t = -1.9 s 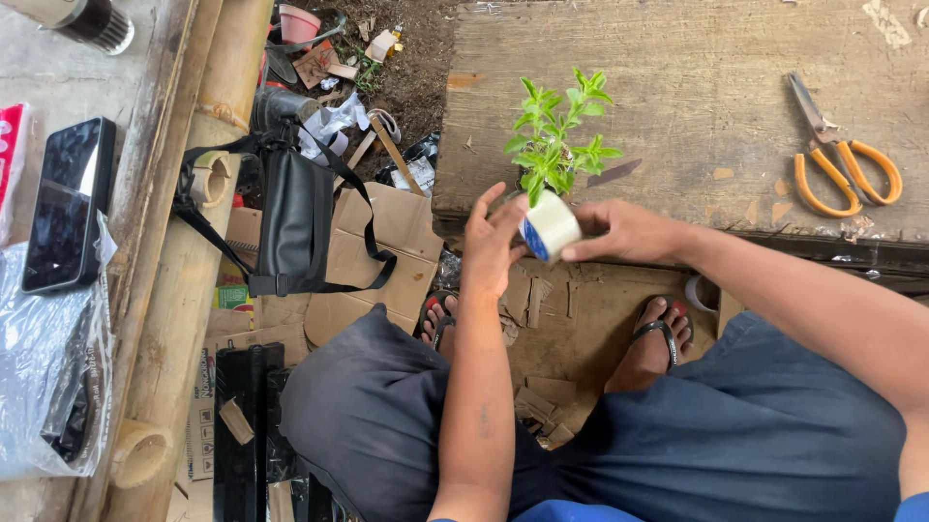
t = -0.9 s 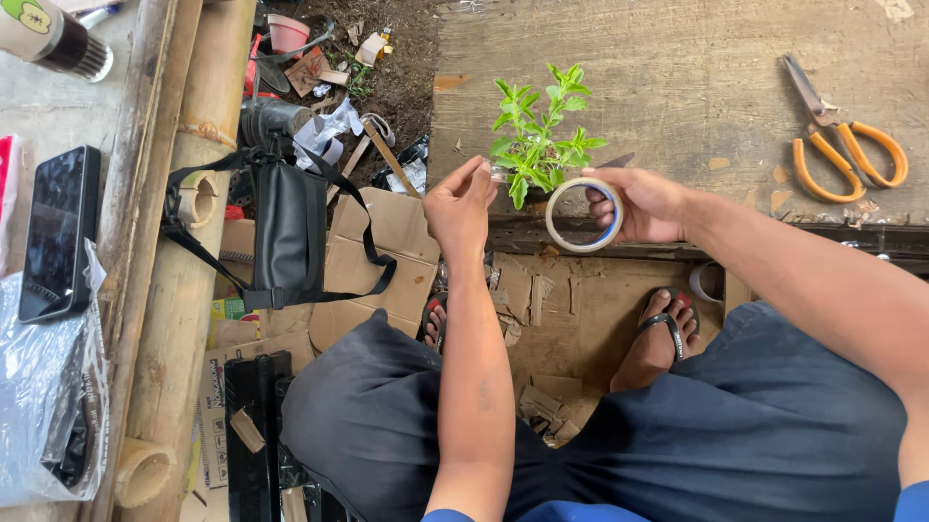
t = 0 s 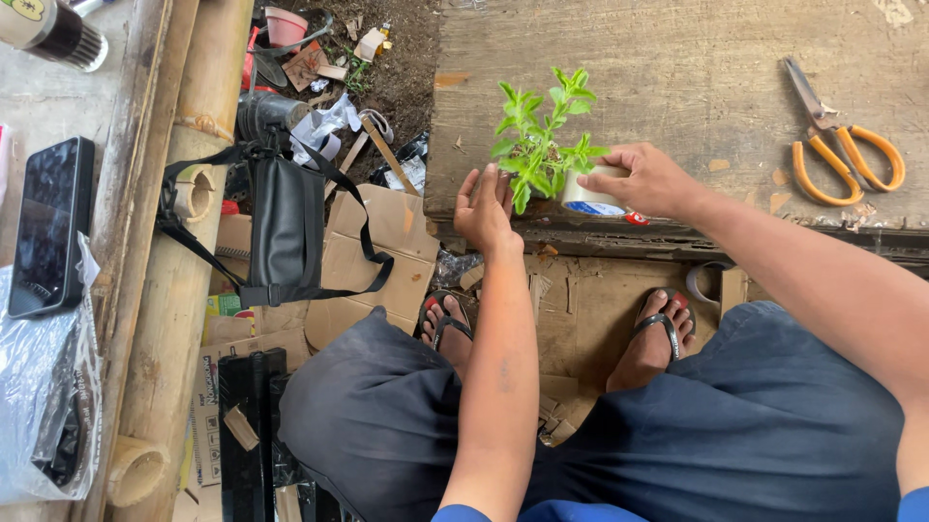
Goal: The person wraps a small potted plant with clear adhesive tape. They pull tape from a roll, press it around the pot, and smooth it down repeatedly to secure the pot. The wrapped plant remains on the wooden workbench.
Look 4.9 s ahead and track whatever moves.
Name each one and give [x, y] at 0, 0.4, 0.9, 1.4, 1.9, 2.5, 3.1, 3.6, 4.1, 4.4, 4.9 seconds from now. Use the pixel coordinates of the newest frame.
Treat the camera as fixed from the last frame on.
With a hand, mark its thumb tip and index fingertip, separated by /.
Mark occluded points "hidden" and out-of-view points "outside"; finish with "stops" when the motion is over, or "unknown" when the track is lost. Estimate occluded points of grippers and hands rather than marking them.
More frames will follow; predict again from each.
clear tape roll with blue core: [595, 194] [582, 201] [581, 219] [584, 219] [584, 230] [581, 234] [596, 232] [599, 232] [605, 234] [606, 234] [607, 293]
left hand: [490, 170]/[478, 170] [497, 170]/[458, 146] [560, 187]/[519, 135] [573, 188]/[538, 126] [574, 181]/[559, 148] [577, 220]/[554, 200] [594, 222]/[568, 202] [597, 221]/[571, 204] [604, 224]/[584, 207] [605, 226]/[595, 201] [625, 288]/[622, 262]
right hand: [583, 182]/[591, 189] [563, 181]/[582, 194] [563, 197]/[559, 212] [574, 203]/[574, 210] [573, 215]/[575, 221] [614, 209]/[596, 198] [621, 182]/[619, 170] [618, 178]/[617, 167] [616, 188]/[596, 183] [603, 190]/[599, 127] [560, 208]/[543, 145]

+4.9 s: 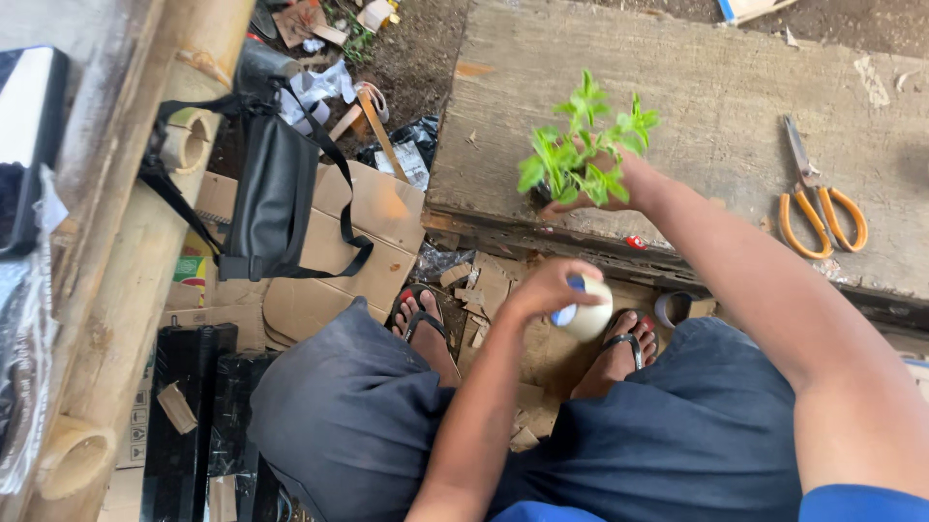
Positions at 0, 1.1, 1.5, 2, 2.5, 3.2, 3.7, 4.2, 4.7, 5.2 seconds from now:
small green plant in black pot: [576, 160] [583, 120] [566, 137] [560, 137] [560, 137] [560, 137] [560, 137] [560, 137] [569, 128] [560, 97]
clear tape roll with blue core: [582, 306] [540, 266] [537, 266] [534, 234] [564, 230] [573, 244] [593, 227] [585, 223] [576, 225] [581, 189]
left hand: [601, 303]/[600, 278] [561, 262]/[518, 167] [560, 267]/[540, 170] [513, 201]/[494, 183] [491, 161]/[469, 143] [488, 162]/[468, 142] [504, 150]/[491, 136] [511, 156]/[478, 143] [592, 184]/[560, 147] [592, 143]/[552, 130]
right hand: [554, 217]/[545, 152] [542, 192]/[582, 141] [573, 209]/[589, 170] [553, 266]/[555, 254] [575, 197]/[556, 211] [570, 197]/[575, 214] [587, 187]/[584, 206] [570, 197]/[572, 209] [575, 223]/[569, 231] [594, 166]/[584, 182]

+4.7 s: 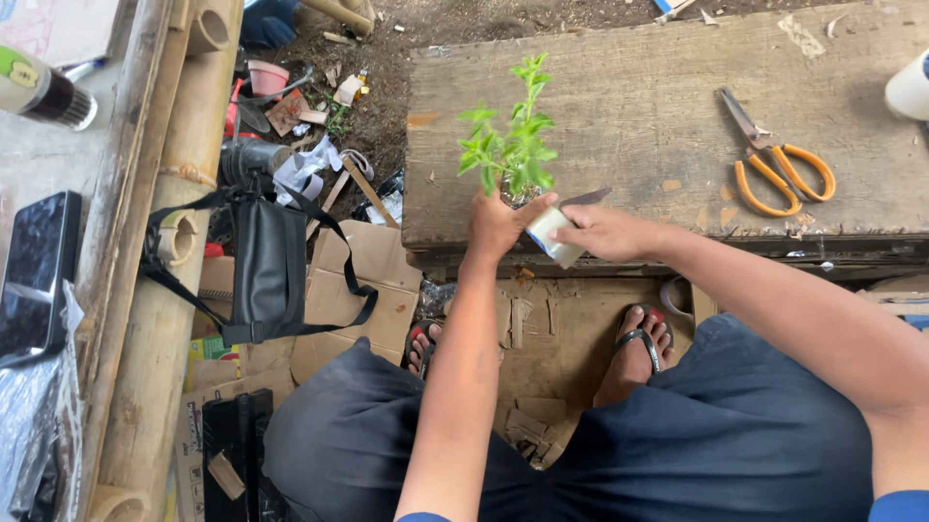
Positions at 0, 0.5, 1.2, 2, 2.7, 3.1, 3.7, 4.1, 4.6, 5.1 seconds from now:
small green plant in black pot: [517, 154] [510, 127] [504, 128] [494, 129] stops
clear tape roll with blue core: [555, 238] [548, 204] [551, 220] [526, 216] [521, 220] [525, 267] [522, 261] [529, 265] [547, 262] [551, 258]
left hand: [554, 197]/[520, 170] [551, 160]/[517, 156] [560, 148]/[522, 154] [531, 117]/[473, 140] [517, 135]/[483, 80] [523, 117]/[476, 76] [531, 248]/[503, 219] [535, 246]/[535, 232] [545, 243]/[530, 222] [551, 243]/[526, 227]
right hand: [551, 237]/[551, 244] [552, 181]/[551, 197] [543, 173]/[536, 198] [528, 181]/[524, 204] [514, 234]/[532, 238] [520, 244]/[524, 264] [548, 211]/[551, 218] [469, 148]/[531, 141] [547, 137]/[561, 136] [593, 197]/[578, 193]

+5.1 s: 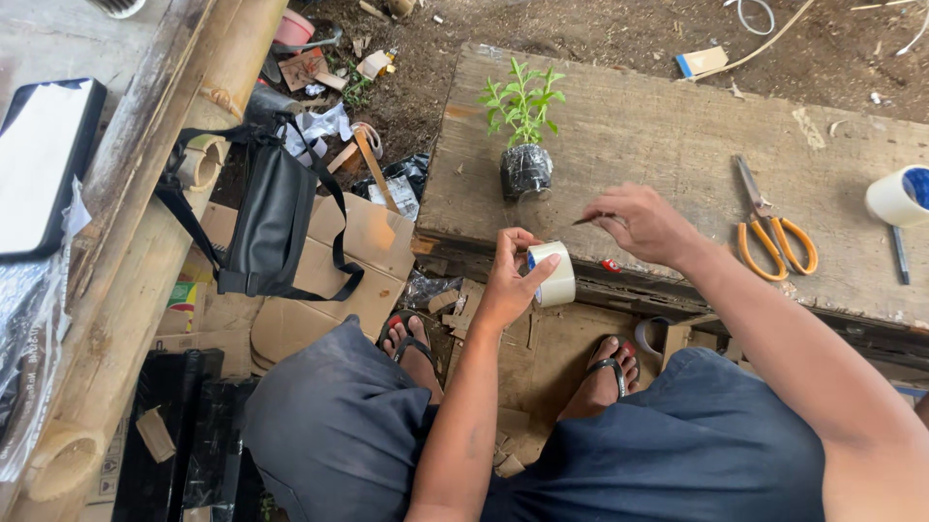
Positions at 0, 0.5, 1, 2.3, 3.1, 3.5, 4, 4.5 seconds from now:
small green plant in black pot: [524, 138] [524, 138] [524, 138] [540, 153] [505, 155] [517, 156] stops
clear tape roll with blue core: [550, 274] [553, 278] [552, 279] [542, 334] [499, 294] [481, 287] stops
thin dark cutter blade: [589, 219] [554, 235] [632, 227] stops
left hand: [554, 260]/[532, 240] [556, 263]/[537, 237] [558, 266]/[556, 246] [565, 337]/[568, 318] [510, 285]/[499, 193] [497, 279]/[504, 185] [505, 280]/[507, 185] [507, 283]/[504, 190]
right hand: [602, 226]/[589, 219] [573, 242]/[554, 237] [618, 217]/[620, 206] [542, 176]/[548, 150] [526, 231]/[536, 207] [543, 243]/[531, 234] [570, 302]/[569, 296] [552, 264]/[550, 251]

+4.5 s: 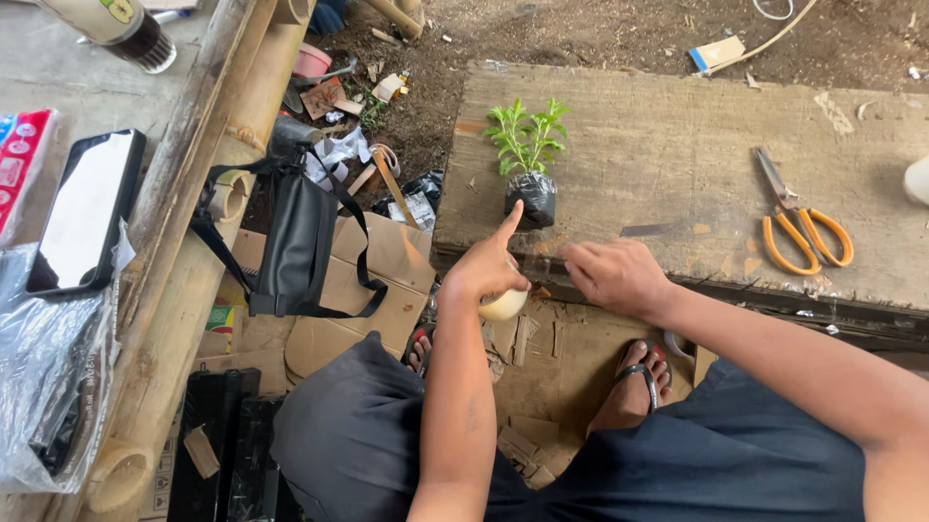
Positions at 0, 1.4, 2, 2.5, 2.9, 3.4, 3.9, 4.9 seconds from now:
small green plant in black pot: [530, 170] [577, 178] [593, 180] [584, 183] [583, 180] [581, 183] [571, 181] [602, 188]
clear tape roll with blue core: [502, 299] [496, 251] [568, 243] [599, 310] [611, 276] [610, 283] [606, 286] [621, 339]
left hand: [527, 292]/[518, 200] [491, 229]/[480, 193] [569, 213]/[568, 178] [583, 212]/[569, 188] [603, 190]/[595, 164] [576, 185]/[589, 150] [630, 197]/[615, 181] [632, 325]/[605, 287]
right hand: [570, 270]/[568, 258] [576, 249]/[566, 194] [613, 256]/[605, 200] [607, 315]/[594, 318] [627, 277]/[611, 277] [624, 280]/[606, 283] [617, 288]/[603, 293] [657, 320]/[637, 316]

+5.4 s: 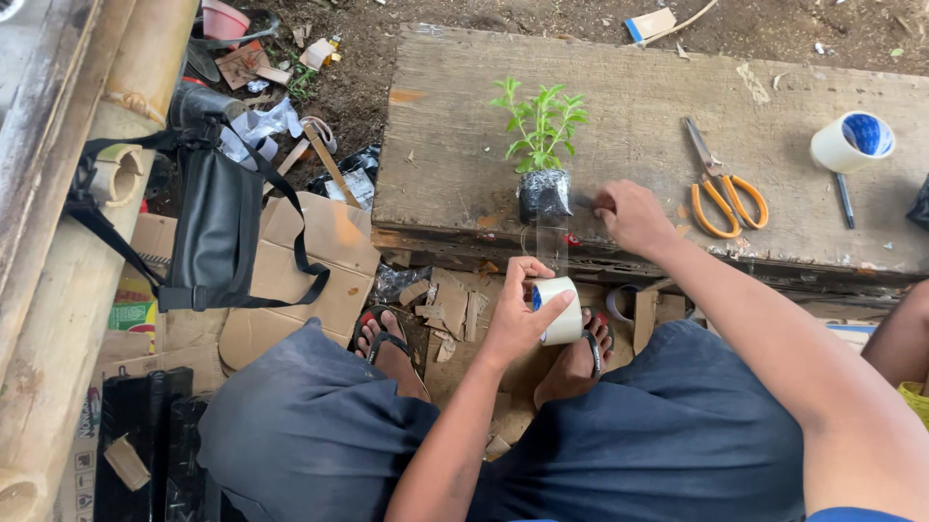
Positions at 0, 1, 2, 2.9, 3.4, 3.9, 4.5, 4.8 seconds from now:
clear tape roll with blue core: [557, 310] [559, 314] [557, 314] [557, 315] [542, 314] [508, 309] [504, 302] [488, 217]
thin dark cutter blade: [586, 202] [598, 153] hidden [622, 207] [636, 213] [636, 213] [636, 213] hidden
left hand: [567, 295]/[544, 273] [572, 297]/[572, 278] [574, 303]/[555, 256] [574, 301]/[572, 284] [560, 300]/[556, 284] [531, 298]/[533, 284] [520, 293]/[528, 253] [479, 194]/[456, 168]
right hand: [602, 212]/[599, 202] [580, 165]/[595, 180] [580, 278]/[593, 275] [623, 214]/[629, 205] [512, 185]/[545, 184] [525, 183]/[552, 185] [526, 162]/[534, 178] [536, 197]/[557, 171]

